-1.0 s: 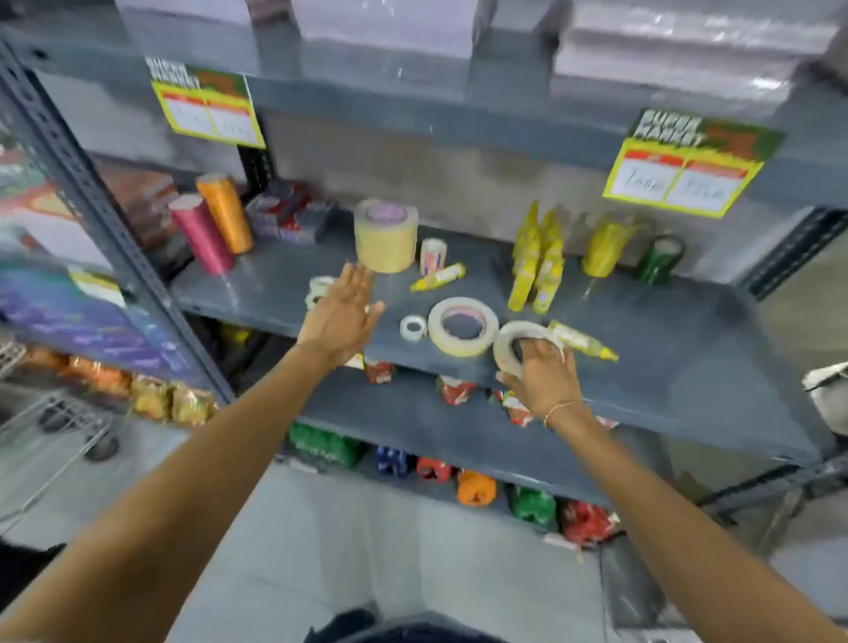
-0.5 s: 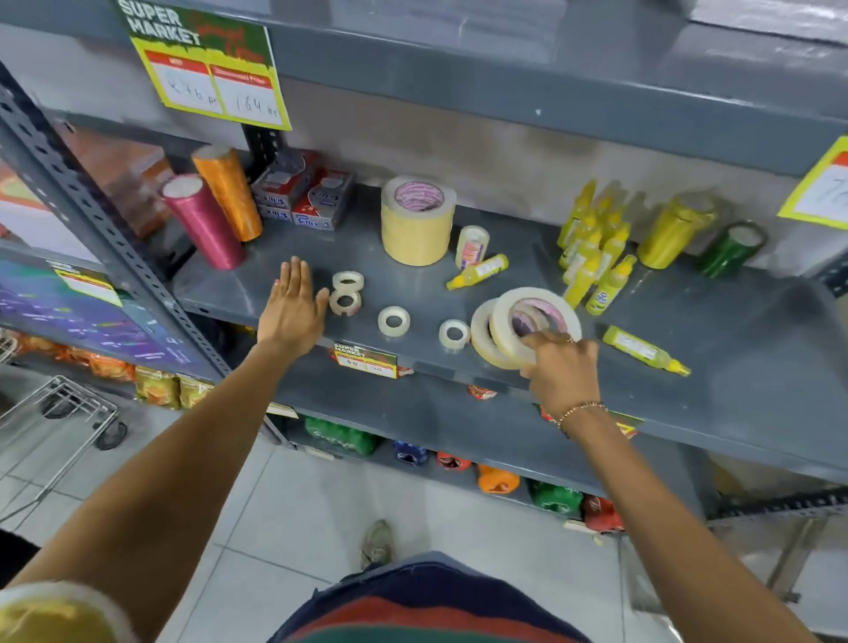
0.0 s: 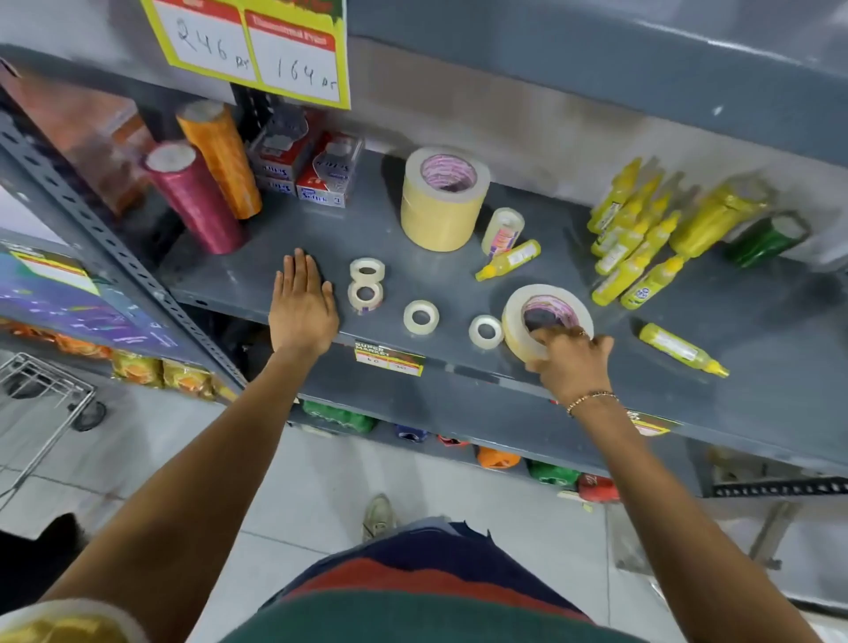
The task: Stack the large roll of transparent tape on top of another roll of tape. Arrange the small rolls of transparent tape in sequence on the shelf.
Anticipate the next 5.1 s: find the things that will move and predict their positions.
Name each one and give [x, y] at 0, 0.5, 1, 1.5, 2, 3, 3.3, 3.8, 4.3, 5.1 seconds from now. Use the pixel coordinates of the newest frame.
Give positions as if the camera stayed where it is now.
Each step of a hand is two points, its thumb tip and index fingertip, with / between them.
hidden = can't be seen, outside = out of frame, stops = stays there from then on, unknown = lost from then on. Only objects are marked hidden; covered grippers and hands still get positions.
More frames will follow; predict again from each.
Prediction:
large tape roll: [549, 318] [548, 317] [550, 246] [444, 154] [440, 153] [446, 156] stops
large tape roll: [535, 337] [535, 335] [533, 268] [435, 180] [432, 178] [443, 184] stops
small tape roll: [364, 294] [364, 294] [364, 294] [364, 294] [364, 294] [361, 294] [415, 315] [410, 315] [480, 325] [486, 323]
left hand: [323, 284]/[302, 259] [323, 287]/[304, 260] [323, 285]/[303, 257] [324, 285]/[303, 256] [325, 284]/[304, 255] [325, 284]/[303, 255] [325, 284]/[303, 255] [324, 284]/[304, 255] [357, 279]/[338, 250] [379, 289]/[359, 256]
right hand: [535, 359]/[533, 335] [538, 360]/[538, 336] [529, 297]/[539, 280] [440, 198]/[448, 168] [431, 198]/[442, 161] [361, 306]/[354, 281] [426, 323]/[410, 301] [408, 329]/[401, 300] [485, 334]/[471, 316] [479, 341]/[475, 315]

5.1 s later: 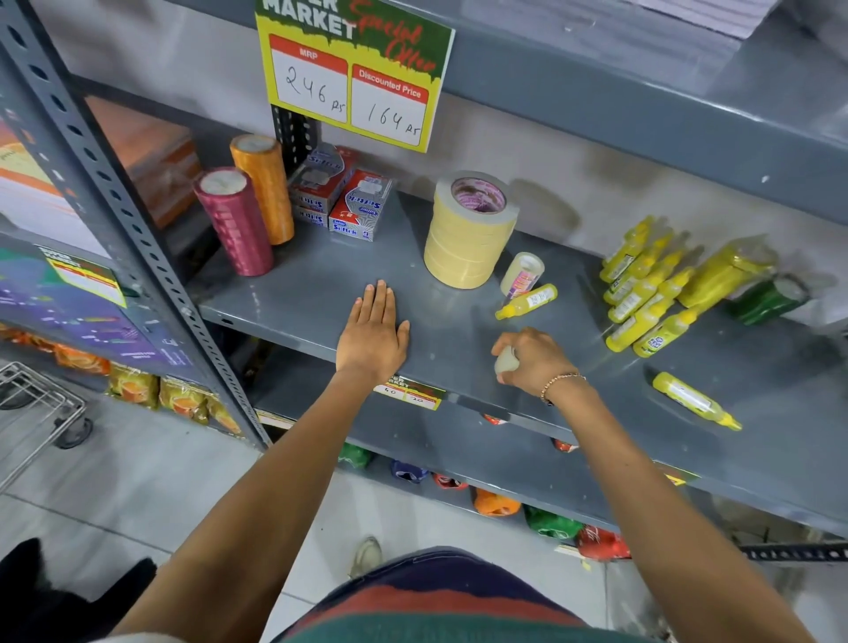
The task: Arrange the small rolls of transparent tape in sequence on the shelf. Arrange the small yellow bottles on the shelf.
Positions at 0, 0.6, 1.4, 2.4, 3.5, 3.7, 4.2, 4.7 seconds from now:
small tape roll: [506, 361] [515, 349] [533, 240] [541, 246] stops
small yellow bottle: [527, 302] [527, 302] [527, 302] [518, 303] [596, 342] [640, 349] [629, 355] [629, 355]
small yellow bottle: [694, 400] [694, 400] [694, 400] [694, 400] [694, 400] [694, 400] [693, 399] [703, 368]
left hand: [403, 320]/[385, 287] [403, 320]/[384, 288] [406, 318]/[386, 283] [405, 318]/[386, 282] [445, 330]/[431, 299] stops
right hand: [499, 378]/[496, 352] [510, 371]/[504, 344] [515, 267]/[531, 220] [547, 289]/[532, 279] [574, 353]/[593, 351] [611, 359]/[631, 367] [679, 397]/[665, 407] [689, 366]/[686, 394]

